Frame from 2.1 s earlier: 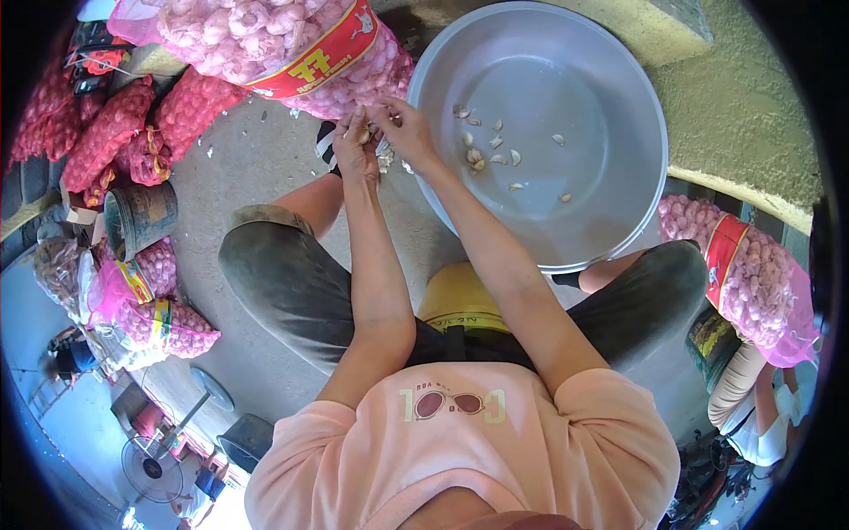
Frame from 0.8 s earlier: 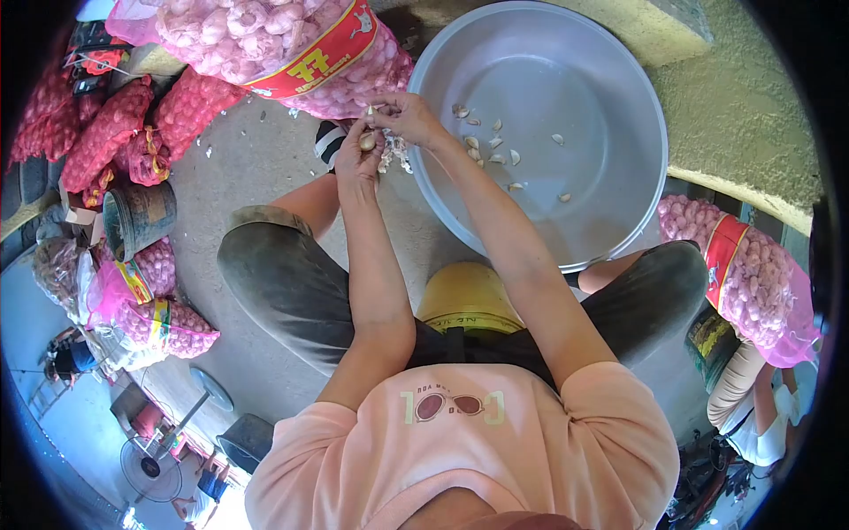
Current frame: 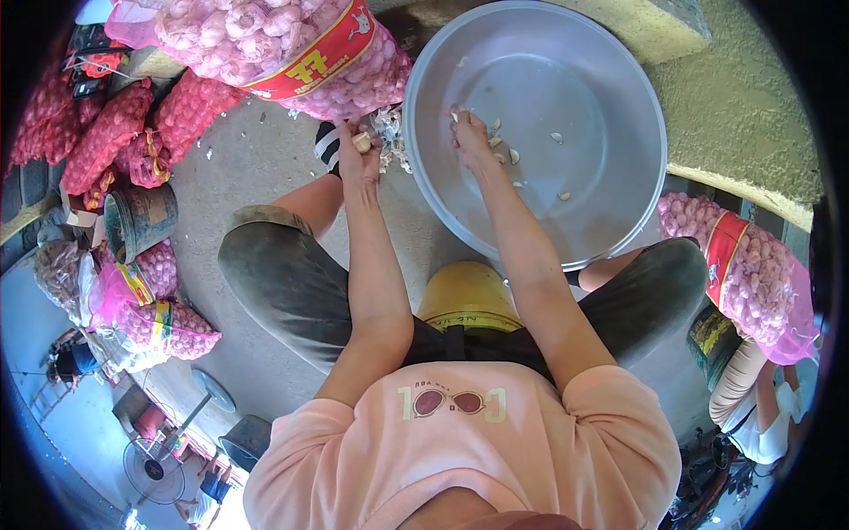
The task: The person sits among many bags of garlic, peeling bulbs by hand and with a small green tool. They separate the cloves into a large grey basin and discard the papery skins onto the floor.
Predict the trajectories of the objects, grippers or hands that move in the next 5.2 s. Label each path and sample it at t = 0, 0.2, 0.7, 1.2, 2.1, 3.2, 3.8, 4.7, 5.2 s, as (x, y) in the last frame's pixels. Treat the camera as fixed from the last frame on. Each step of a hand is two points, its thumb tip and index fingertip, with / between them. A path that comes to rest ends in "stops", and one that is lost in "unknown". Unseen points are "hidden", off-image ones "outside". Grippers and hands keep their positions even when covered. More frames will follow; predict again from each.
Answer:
partial garlic bulb: (361, 140) (360, 132) (355, 130) (360, 131) (349, 122) (393, 121) (370, 116) (358, 114) (357, 119)
left hand: (347, 121)/(356, 118) (345, 121)/(354, 114) (337, 135)/(345, 113) (326, 115)/(363, 104) (357, 119)/(340, 106) (409, 126)/(400, 110) (376, 124)/(364, 105) (350, 111)/(354, 96) (344, 111)/(356, 105)
right hand: (456, 111)/(443, 113) (469, 114)/(458, 113) (473, 129)/(476, 124) (366, 133)/(358, 126) (370, 100)/(371, 93) (431, 91)/(423, 94) (372, 116)/(369, 103) (363, 122)/(358, 107) (364, 122)/(351, 109)

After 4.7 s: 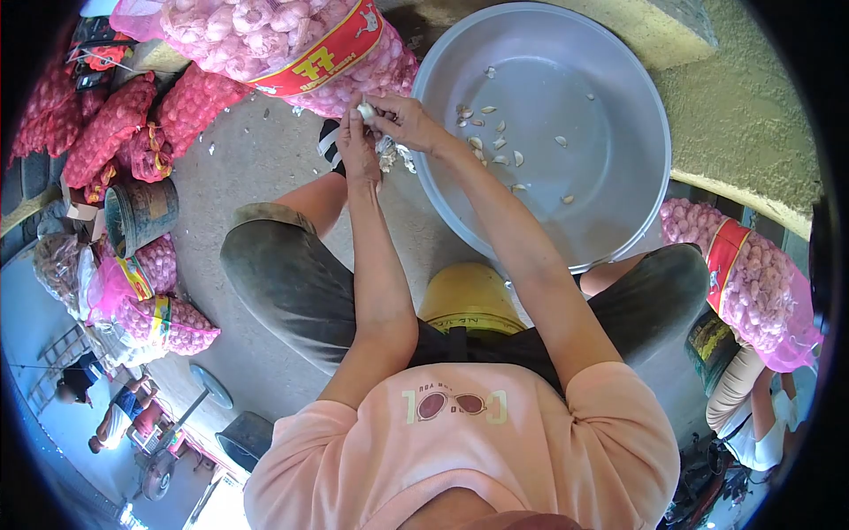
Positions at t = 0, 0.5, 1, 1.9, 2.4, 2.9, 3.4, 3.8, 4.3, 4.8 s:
partial garlic bulb: (365, 113) (363, 118) (362, 122) (369, 117) (372, 123) (368, 129) (368, 125) (366, 130) (380, 125) (369, 126)
garlic clove: hidden hidden hidden hidden hidden (462, 102) (474, 116) (475, 95) (414, 102) (385, 117)
left hand: (356, 109)/(361, 95) (350, 109)/(363, 103) (351, 114)/(360, 105) (355, 111)/(362, 102) (362, 118)/(371, 113) (361, 115)/(365, 110) (352, 114)/(367, 106) (354, 113)/(365, 111) (393, 107)/(396, 103) (371, 107)/(374, 113)
right hand: (370, 121)/(364, 105) (371, 121)/(358, 108) (366, 111)/(369, 107) (371, 110)/(369, 115) (377, 119)/(384, 124) (469, 90)/(458, 96) (502, 98)/(481, 98) (480, 80)/(460, 86) (420, 99)/(414, 109) (389, 110)/(384, 114)

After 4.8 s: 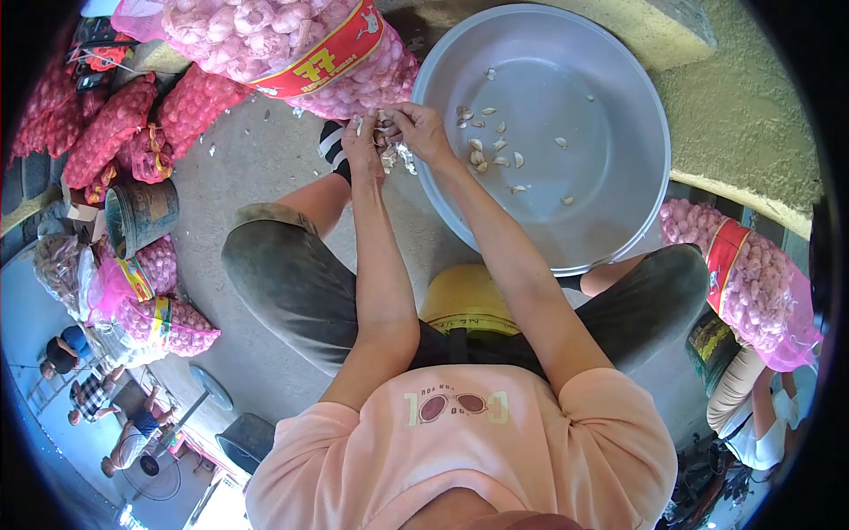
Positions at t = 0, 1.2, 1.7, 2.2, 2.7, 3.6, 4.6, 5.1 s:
partial garlic bulb: (370, 127) (372, 136) (378, 124) (372, 123) (377, 135) (390, 132) (386, 121) (381, 122)
left hand: (372, 109)/(374, 114) (362, 120)/(370, 125) (376, 122)/(373, 114) (370, 118)/(374, 116) (365, 125)/(381, 131) (366, 130)/(372, 134) (385, 119)/(388, 110) (388, 123)/(387, 114)
right hand: (390, 111)/(384, 116) (400, 106)/(398, 105) (386, 127)/(389, 115) (382, 137)/(384, 125) (381, 142)/(380, 128) (392, 137)/(390, 125) (393, 121)/(384, 110) (386, 116)/(389, 116)

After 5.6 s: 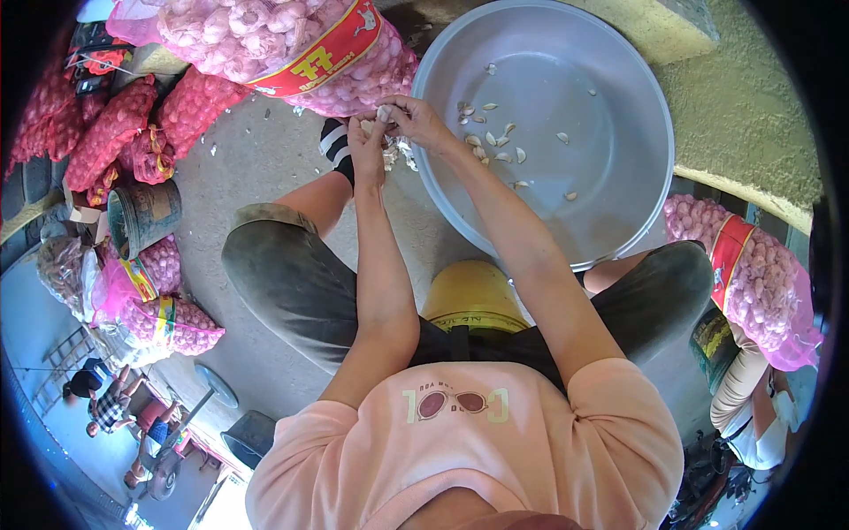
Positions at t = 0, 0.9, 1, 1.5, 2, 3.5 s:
left hand: (377, 114)/(377, 117) (368, 114)/(368, 115) (372, 114)/(371, 114) (365, 115)/(367, 115) (366, 115)/(367, 116) (343, 119)/(354, 107)

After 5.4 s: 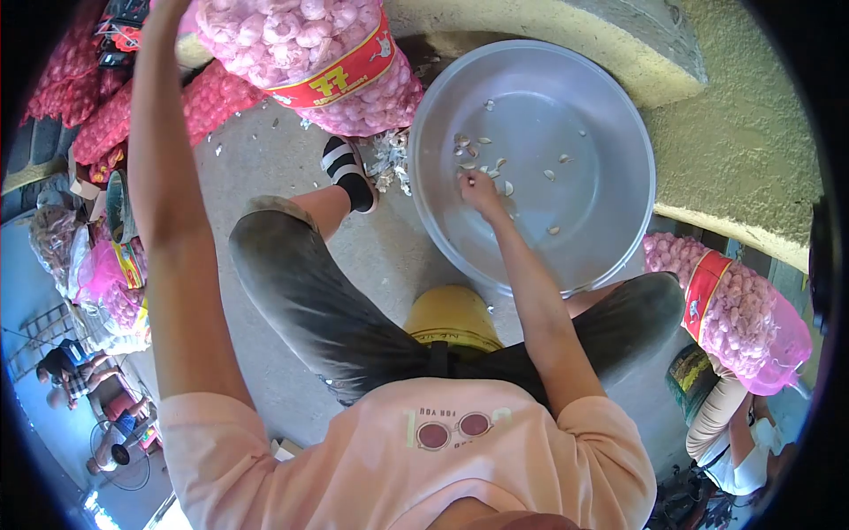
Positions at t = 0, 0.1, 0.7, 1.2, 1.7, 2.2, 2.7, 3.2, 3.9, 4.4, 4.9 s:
whole garlic bulb: hidden hidden (317, 87) (331, 92) (346, 92) (343, 89) (331, 72) (334, 58) (342, 45) (330, 36) (331, 36)
green utility knife: hidden hidden outside outside outside outside outside outside (410, 58) (354, 66) (359, 61)
right hand: (458, 177)/(459, 179) (471, 156)/(474, 155) (484, 123)/(485, 112) (407, 91)/(403, 86) (362, 89)/(355, 83) (342, 114)/(352, 82) (394, 24)/(398, 8) outside (418, 51)/(403, 44) (368, 65)/(364, 43) (362, 60)/(366, 40)

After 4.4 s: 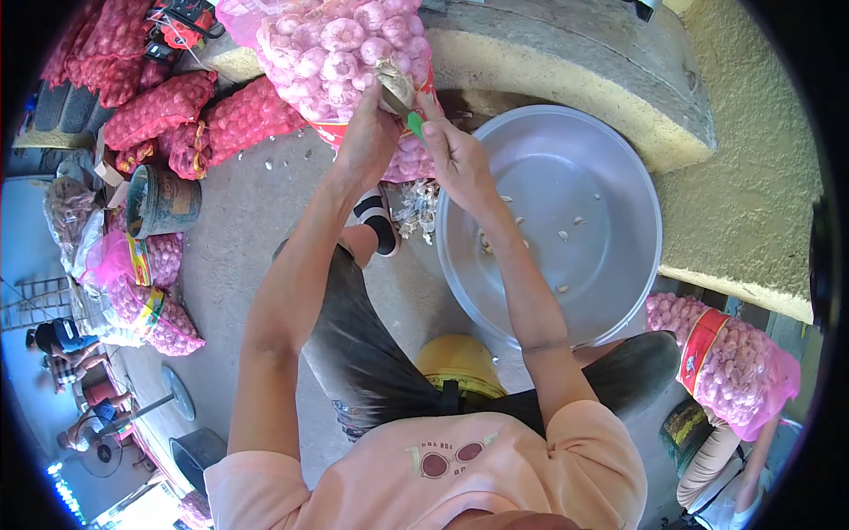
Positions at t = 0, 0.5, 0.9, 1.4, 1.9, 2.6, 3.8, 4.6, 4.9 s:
green utility knife: (415, 123) (419, 119) (425, 130) (441, 137) (436, 145) (414, 116) (433, 128) (425, 116) (425, 134)
left hand: (372, 79)/(410, 77) (372, 77)/(411, 75) (378, 76)/(412, 72) (383, 78)/(407, 74) (376, 79)/(404, 76) (365, 78)/(395, 78) (367, 73)/(400, 86) (373, 71)/(390, 75) (370, 69)/(389, 76)
right hand: (429, 125)/(424, 101) (424, 119)/(424, 98) (426, 109)/(420, 85) (435, 100)/(423, 83) (429, 112)/(420, 83) (403, 117)/(403, 87) (408, 120)/(407, 90) (405, 98)/(401, 77) (421, 87)/(408, 92)

